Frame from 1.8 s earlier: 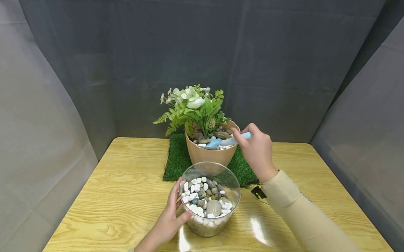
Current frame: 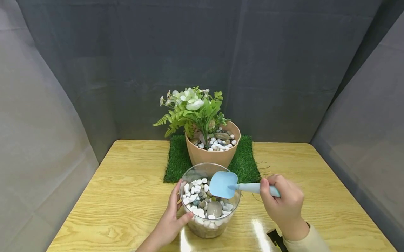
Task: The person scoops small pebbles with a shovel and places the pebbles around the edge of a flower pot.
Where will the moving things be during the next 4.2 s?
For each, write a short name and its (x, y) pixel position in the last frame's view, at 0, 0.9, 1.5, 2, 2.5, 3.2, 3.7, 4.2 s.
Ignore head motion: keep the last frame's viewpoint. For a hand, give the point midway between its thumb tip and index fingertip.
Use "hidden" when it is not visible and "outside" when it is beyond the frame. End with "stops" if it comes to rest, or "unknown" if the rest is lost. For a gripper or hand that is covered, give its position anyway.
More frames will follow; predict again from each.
light blue shovel: (240, 187) (238, 193) (239, 190) (236, 189) (236, 186) (235, 191) (229, 190) (228, 190)
scoop of pebbles with a large gray-beige stone: (215, 209) (215, 209) (215, 209) (215, 209) (215, 209) (209, 207) (204, 203) (203, 203)
right hand: (270, 181) (254, 185) (249, 185) (246, 180) (250, 172) (253, 171) (250, 170) (249, 171)

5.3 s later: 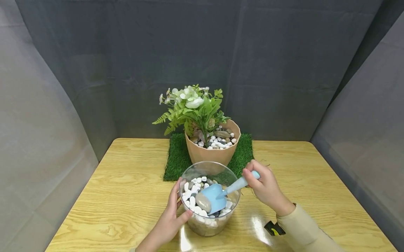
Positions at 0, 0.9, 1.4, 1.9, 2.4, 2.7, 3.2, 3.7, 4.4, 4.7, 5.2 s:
light blue shovel: (229, 190) (227, 191) (228, 191) (226, 194) (226, 195) (227, 195) (228, 194) (229, 192) (232, 190) (234, 186) (238, 175)
scoop of pebbles with a large gray-beige stone: (203, 202) (203, 203) (203, 203) (199, 203) (199, 202) (200, 201) (198, 196) (200, 194) (203, 189) (205, 185) (208, 172)
right hand: (250, 172) (248, 171) (251, 171) (249, 177) (250, 178) (250, 177) (252, 177) (255, 177) (260, 176) (263, 173) (268, 164)

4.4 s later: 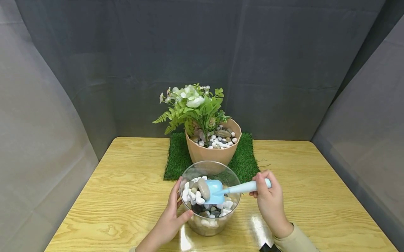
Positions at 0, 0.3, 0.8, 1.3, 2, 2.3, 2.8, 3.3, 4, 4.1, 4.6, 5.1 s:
light blue shovel: (233, 190) (235, 186) (239, 175) (240, 155) (230, 141) (227, 141) (228, 141) (242, 140) (245, 141) (246, 141) (246, 141) (250, 141)
scoop of pebbles with a large gray-beige stone: (203, 189) (205, 185) (209, 172) (210, 149) (204, 135) (202, 136) (204, 135) (218, 133) (221, 136) (222, 136) (217, 139) (220, 135)
right hand: (261, 176) (264, 173) (269, 164) (272, 144) (258, 133) (254, 134) (255, 135) (270, 133) (272, 135) (273, 135) (275, 134) (279, 136)

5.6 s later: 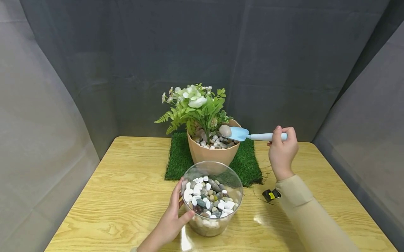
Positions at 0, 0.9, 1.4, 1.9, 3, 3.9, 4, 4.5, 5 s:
light blue shovel: (253, 137) (251, 133) (250, 132) (251, 130) (260, 138) (244, 183) (244, 185) (242, 188) (240, 188)
right hand: (281, 131) (274, 126) (270, 121) (269, 118) (291, 130) (277, 174) (276, 176) (275, 180) (269, 180)

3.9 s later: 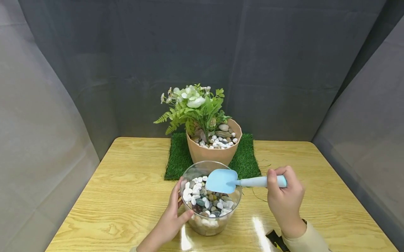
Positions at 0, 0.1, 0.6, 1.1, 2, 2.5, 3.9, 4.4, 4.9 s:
light blue shovel: (242, 182) (242, 184) (241, 187) (238, 187) (235, 192) (231, 189) stops
right hand: (275, 173) (274, 175) (273, 178) (267, 179) (257, 181) (250, 185) stops

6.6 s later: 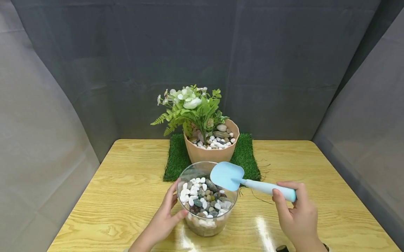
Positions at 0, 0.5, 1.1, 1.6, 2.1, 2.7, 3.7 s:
light blue shovel: (249, 183) (261, 182) (260, 181) (258, 180) (258, 182) (254, 188) (252, 194)
right hand: (281, 183) (286, 186) (278, 184) (274, 183) (274, 186) (269, 203) (263, 209)

